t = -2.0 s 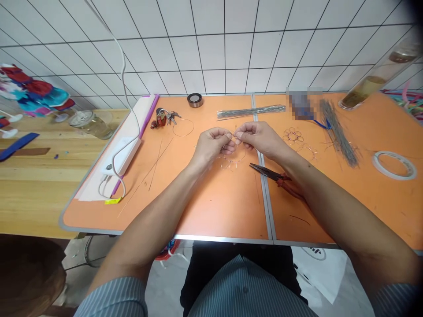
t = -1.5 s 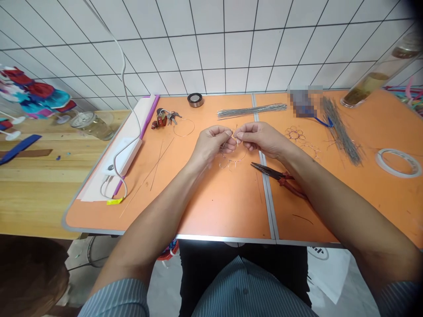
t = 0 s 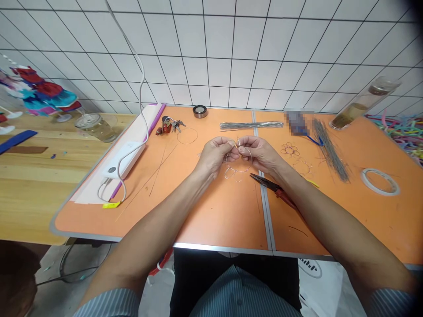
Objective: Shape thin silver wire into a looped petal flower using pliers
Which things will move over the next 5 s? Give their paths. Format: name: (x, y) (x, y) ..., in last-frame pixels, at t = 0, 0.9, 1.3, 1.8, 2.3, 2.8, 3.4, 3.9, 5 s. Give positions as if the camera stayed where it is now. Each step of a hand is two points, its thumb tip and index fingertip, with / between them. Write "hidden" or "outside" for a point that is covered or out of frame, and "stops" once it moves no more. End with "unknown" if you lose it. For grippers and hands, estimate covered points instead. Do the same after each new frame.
looped silver wire flower piece: (235, 160) (242, 167) (248, 170) (247, 172) (243, 166) stops
left hand: (237, 141)/(235, 146) (244, 152)/(241, 151) (250, 160)/(247, 156) (249, 156)/(247, 157) (248, 151)/(241, 153) (246, 149)/(243, 154) (247, 151)/(245, 154) (249, 153)/(245, 154) (249, 157)/(245, 158)
right hand: (240, 150)/(240, 145) (249, 161)/(243, 150) (245, 161)/(248, 157) (244, 158)/(249, 155) (251, 148)/(251, 153) (249, 153)/(251, 157) (250, 155)/(251, 152) (249, 155)/(249, 153) (247, 156)/(249, 156)

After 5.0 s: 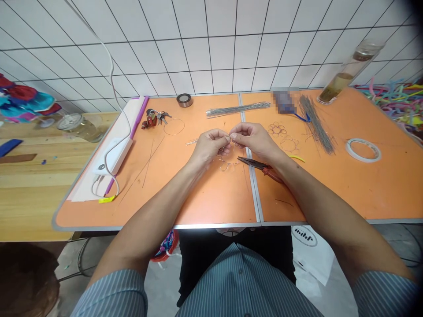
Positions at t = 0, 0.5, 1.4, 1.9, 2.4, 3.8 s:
left hand: (232, 138)/(228, 141) (235, 138)/(230, 142) (226, 129)/(223, 133) (229, 134)/(225, 136) (231, 135)/(228, 137) (233, 136)/(229, 137)

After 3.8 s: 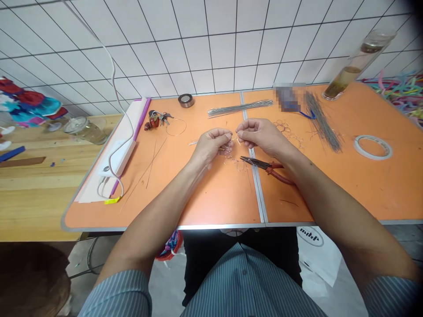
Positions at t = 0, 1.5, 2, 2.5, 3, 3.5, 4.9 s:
looped silver wire flower piece: (231, 148) (222, 141) (211, 139) (202, 138) (207, 143) (220, 151) (234, 155)
red-handled long-nose pliers: (266, 166) (266, 169) (259, 169) (248, 152) (241, 148) (240, 144) (244, 143)
left hand: (235, 135)/(231, 137) (222, 131)/(221, 130) (219, 130)/(217, 125) (216, 128)/(216, 121) (221, 129)/(218, 128) (228, 136)/(227, 132) (239, 134)/(238, 134)
right hand: (236, 137)/(239, 133) (277, 173)/(283, 172) (265, 178)/(264, 184) (253, 164)/(259, 178) (245, 160)/(245, 170) (245, 155)/(241, 162) (251, 156)/(249, 162)

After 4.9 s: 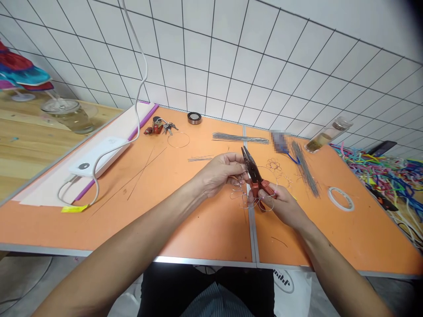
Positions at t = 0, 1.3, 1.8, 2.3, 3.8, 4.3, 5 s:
looped silver wire flower piece: (242, 186) (240, 184) (204, 178) (200, 180) (217, 179) (219, 178) (222, 176)
red-handled long-nose pliers: (256, 178) (255, 177) (229, 167) (220, 171) (218, 169) (222, 173) (235, 170)
left hand: (251, 168)/(249, 167) (240, 158)/(243, 165) (244, 169)/(253, 182) (225, 167)/(241, 184) (223, 167)/(239, 175) unknown
right hand: (257, 190)/(251, 193) (250, 187)/(256, 202) (247, 166)/(229, 199) (229, 169)/(229, 204) (218, 163)/(212, 185) (220, 169)/(221, 198) (226, 174)/(227, 192)

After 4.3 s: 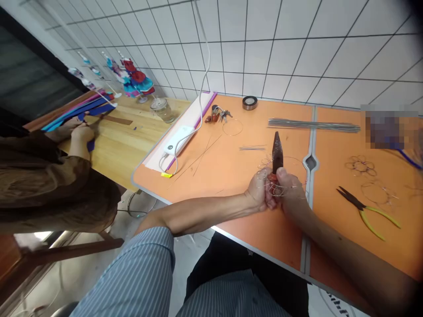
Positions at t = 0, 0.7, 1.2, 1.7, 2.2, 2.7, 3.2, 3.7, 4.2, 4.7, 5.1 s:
looped silver wire flower piece: (270, 174) (274, 173) (280, 182) (283, 176) (281, 167) (283, 167) (282, 167) (279, 166) (277, 161) (276, 160) (277, 157)
red-handled long-nose pliers: (276, 170) (296, 169) (296, 177) (299, 181) (298, 182) (300, 182) (301, 180) (300, 180) (297, 179) (300, 175) (312, 184)
right hand: (275, 166)/(271, 196) (282, 172)/(279, 192) (291, 187)/(279, 201) (298, 193)/(291, 207) (301, 195)/(282, 196) (303, 194)/(282, 193) (304, 192)/(285, 194) (301, 192)/(287, 198) (297, 191)/(286, 197) (293, 185)/(290, 189) (315, 191)/(323, 201)

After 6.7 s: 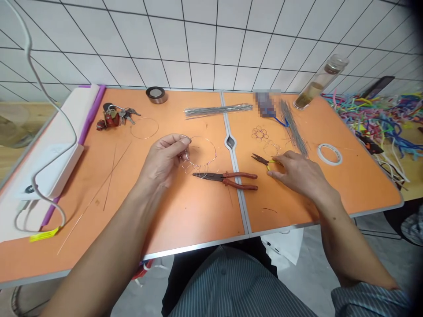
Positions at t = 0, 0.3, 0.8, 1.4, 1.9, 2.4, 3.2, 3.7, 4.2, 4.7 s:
looped silver wire flower piece: (197, 158) (200, 159) (201, 157) (203, 162) (200, 159) (203, 159) (203, 166) (202, 168) stops
small yellow-handled pliers: (269, 164) (271, 166) (243, 147) (212, 144) (212, 144) (213, 143) (212, 145) (211, 147) (212, 148) (212, 150)
left hand: (193, 142)/(188, 145) (195, 141)/(190, 146) (193, 138)/(190, 143) (195, 141)/(192, 143) (193, 139)/(191, 142) (194, 140)/(192, 142) (199, 143)/(194, 150) (201, 144)/(196, 150) (201, 145)/(197, 151) (203, 148)/(196, 155)
right hand: (271, 169)/(275, 160) (275, 171)/(277, 170) (246, 151)/(248, 149) (217, 147)/(212, 138) (218, 148)/(213, 135) (219, 147)/(214, 134) (213, 151)/(215, 140) (213, 152)/(215, 142) (213, 152)/(216, 145) (211, 154)/(218, 149)

